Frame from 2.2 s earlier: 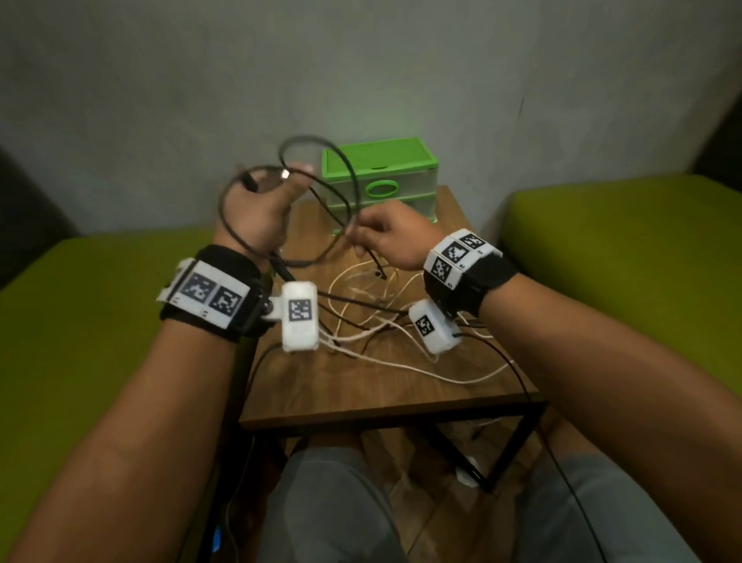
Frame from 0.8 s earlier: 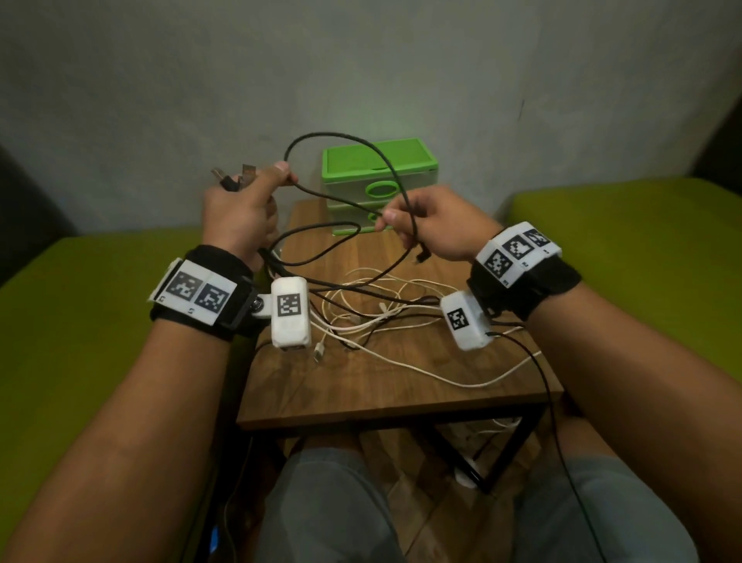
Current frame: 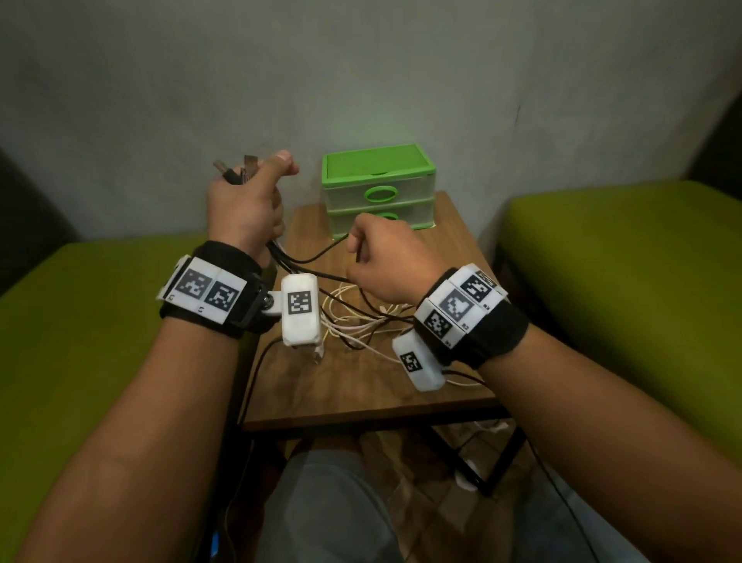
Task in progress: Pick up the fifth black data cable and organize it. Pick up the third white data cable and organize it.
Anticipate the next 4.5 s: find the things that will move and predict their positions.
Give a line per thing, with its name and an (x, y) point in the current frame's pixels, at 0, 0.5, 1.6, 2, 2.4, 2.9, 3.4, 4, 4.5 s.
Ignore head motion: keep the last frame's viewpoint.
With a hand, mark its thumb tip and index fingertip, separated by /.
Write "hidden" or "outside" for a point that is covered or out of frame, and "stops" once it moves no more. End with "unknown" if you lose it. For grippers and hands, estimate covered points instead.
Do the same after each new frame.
bundle of black and white cables: (290, 263) (293, 265) (299, 237) (311, 227) (310, 224) (316, 255) (330, 265) (357, 277) (337, 323)
black data cable: (330, 247) (317, 264) hidden hidden hidden hidden hidden hidden hidden
left hand: (285, 154)/(294, 169) (280, 151)/(288, 174) (123, 48)/(176, 117) (88, 60)/(134, 106) unknown
right hand: (357, 263)/(352, 254) (338, 257)/(331, 248) (362, 299)/(385, 300) (406, 283)/(442, 294) (407, 272)/(448, 292) (358, 322)/(356, 253) (395, 298)/(423, 313) (474, 285)/(496, 283) (386, 292)/(393, 298)

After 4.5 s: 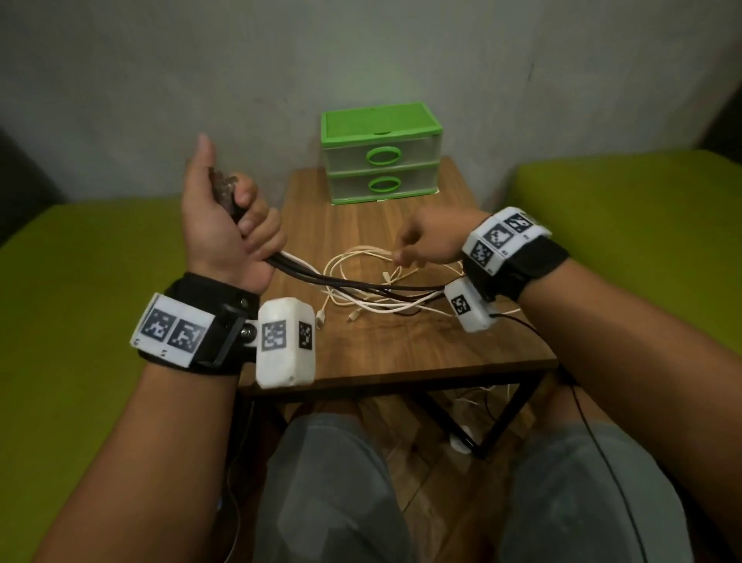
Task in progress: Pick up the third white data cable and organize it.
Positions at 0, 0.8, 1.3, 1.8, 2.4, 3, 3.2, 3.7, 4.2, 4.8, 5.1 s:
bundle of black and white cables: (342, 286) (323, 312) (334, 286) (340, 249) (347, 252) (344, 287) (345, 275) (349, 288) (345, 252) (352, 289) (347, 266)
white data cable: (340, 262) (331, 245) (325, 233) (320, 202) (335, 190) (343, 203) (347, 195) (360, 167) (327, 182) (349, 195) (331, 189)
left hand: (203, 143)/(242, 205) (238, 165)/(264, 235) (298, 159)/(286, 186) (244, 118)/(266, 158) (290, 135)/(274, 175) (335, 193)/(323, 210) (297, 177)/(292, 196) (364, 185)/(351, 178) (279, 128)/(261, 151) (340, 179)/(335, 184) (298, 157)/(295, 169)
right hand: (391, 257)/(397, 264) (318, 300)/(321, 303) (311, 194)/(317, 207) (330, 195)/(353, 226) (342, 182)/(349, 207) (345, 202)/(349, 212) (365, 217)/(386, 231) (332, 191)/(319, 200) (349, 197)/(381, 217) (321, 188)/(323, 213) (332, 197)/(356, 224)

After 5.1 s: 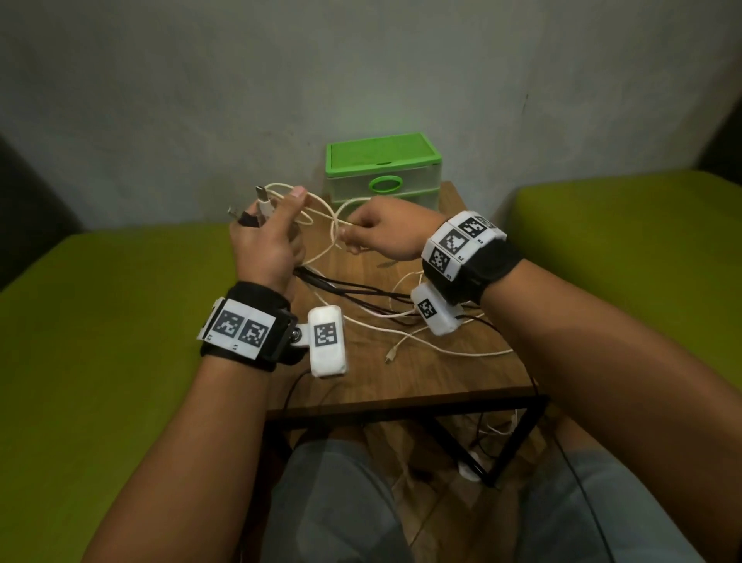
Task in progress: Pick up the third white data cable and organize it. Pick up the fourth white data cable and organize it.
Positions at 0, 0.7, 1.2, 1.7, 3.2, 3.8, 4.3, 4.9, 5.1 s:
bundle of black and white cables: (350, 293) (348, 299) (351, 302) (346, 304) (318, 260) (306, 241) (319, 256) (311, 271) (322, 277)
white data cable: (334, 219) (336, 227) (349, 227) (335, 223) (314, 237) hidden hidden hidden hidden
left hand: (303, 191)/(300, 202) (293, 187)/(304, 203) (309, 186)/(308, 215) (294, 181)/(284, 225) (239, 143)/(261, 192) (116, 118)/(155, 164) (96, 160)/(129, 202) (179, 159)/(232, 208) (171, 187)/(204, 220)
right hand: (335, 227)/(358, 252) (368, 233)/(416, 244) (360, 230)/(353, 203) (337, 208)/(367, 256) (324, 269)/(316, 225) (343, 262)/(379, 277) (411, 278)/(431, 281) (319, 292)/(339, 307) (351, 300)/(387, 316)

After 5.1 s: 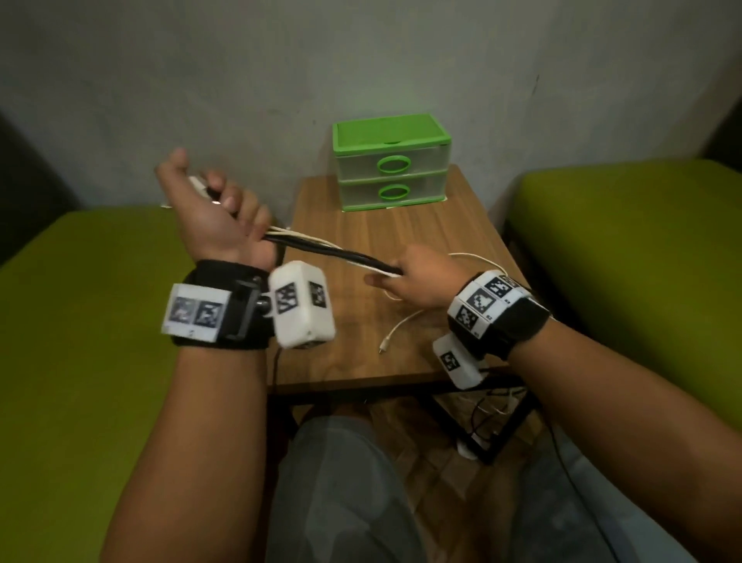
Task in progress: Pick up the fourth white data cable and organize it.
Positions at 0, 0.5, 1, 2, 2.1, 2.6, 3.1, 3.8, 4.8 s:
bundle of black and white cables: (336, 252) (360, 259) (355, 276) (351, 306) (361, 310) (377, 301) (372, 288) (353, 255) (360, 264)
white data cable: (406, 318) (406, 318) (406, 318) (402, 249) (402, 247) (402, 245) (391, 242) (332, 196) (422, 236)
left hand: (187, 155)/(221, 189) (161, 202)/(188, 229) (173, 200)/(198, 226) (265, 170)/(272, 216) (299, 161)/(290, 213) (387, 201)/(365, 211) (364, 186)/(343, 199) (285, 152)/(293, 171) (226, 142)/(234, 169)
right hand: (363, 277)/(399, 294) (469, 284)/(491, 274) (460, 319)/(477, 295) (380, 246)/(389, 250) (368, 233)/(374, 234) (347, 166)/(362, 163) (343, 133)/(363, 158) (328, 217)/(348, 242) (429, 267)/(444, 266)

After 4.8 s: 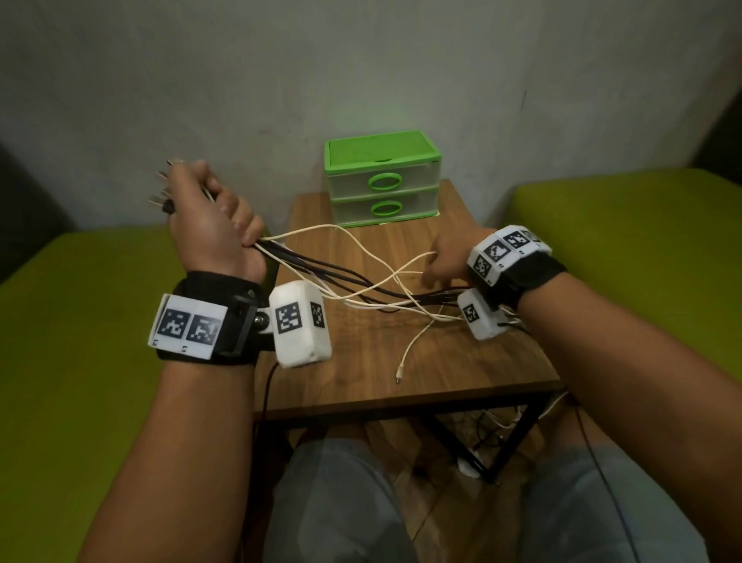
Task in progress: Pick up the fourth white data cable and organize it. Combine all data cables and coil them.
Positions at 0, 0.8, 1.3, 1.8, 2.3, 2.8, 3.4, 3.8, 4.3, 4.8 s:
bundle of black and white cables: (348, 287) (353, 288) (359, 296) (366, 297) (372, 292) (375, 293) (313, 257) (327, 265) (365, 254) (370, 245)
white data cable: (400, 269) (390, 256) (411, 238) (448, 236) (436, 281) (444, 275) hidden hidden hidden hidden
left hand: (210, 170)/(218, 197) (237, 175)/(243, 200) (232, 183)/(239, 208) (239, 185)/(244, 209) (237, 179)/(240, 203) (243, 180)/(247, 206) (265, 188)/(271, 167) (192, 186)/(224, 212) (181, 189)/(196, 213) (156, 187)/(176, 211)
right hand: (421, 285)/(436, 283) (415, 275)/(423, 258) (450, 281)/(443, 273) (521, 222)/(524, 217) (476, 265)/(476, 259) (509, 270)/(510, 267) (300, 278)/(304, 274) (333, 278)/(364, 293) (461, 269)/(481, 272) (507, 255)/(524, 272)

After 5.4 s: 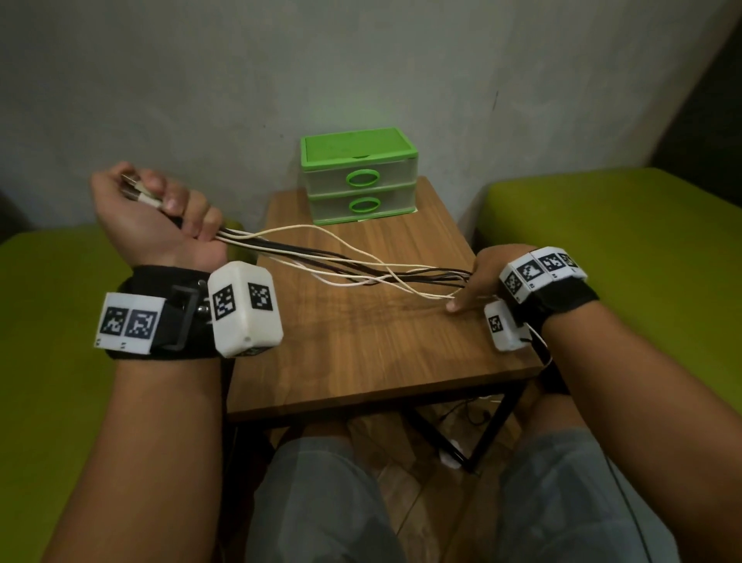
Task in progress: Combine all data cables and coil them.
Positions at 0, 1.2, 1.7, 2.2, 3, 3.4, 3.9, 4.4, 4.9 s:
bundle of black and white cables: (345, 265) (363, 258) (348, 249) (353, 249) (358, 278) (329, 278) (303, 260) (299, 220) (313, 251)
left hand: (138, 165)/(161, 192) (167, 162)/(190, 191) (163, 179)/(183, 204) (149, 175)/(169, 205) (153, 171)/(175, 200) (149, 178)/(171, 206) (227, 179)/(240, 207) (259, 169)/(285, 179) (281, 151)/(275, 206)
right hand: (446, 311)/(478, 298) (493, 254)/(501, 259) (480, 223)/(483, 233) (481, 247)/(482, 263) (462, 287)/(452, 258) (405, 322)/(407, 304) (299, 288)/(308, 293) (302, 243)/(322, 257) (302, 262)/(329, 281)

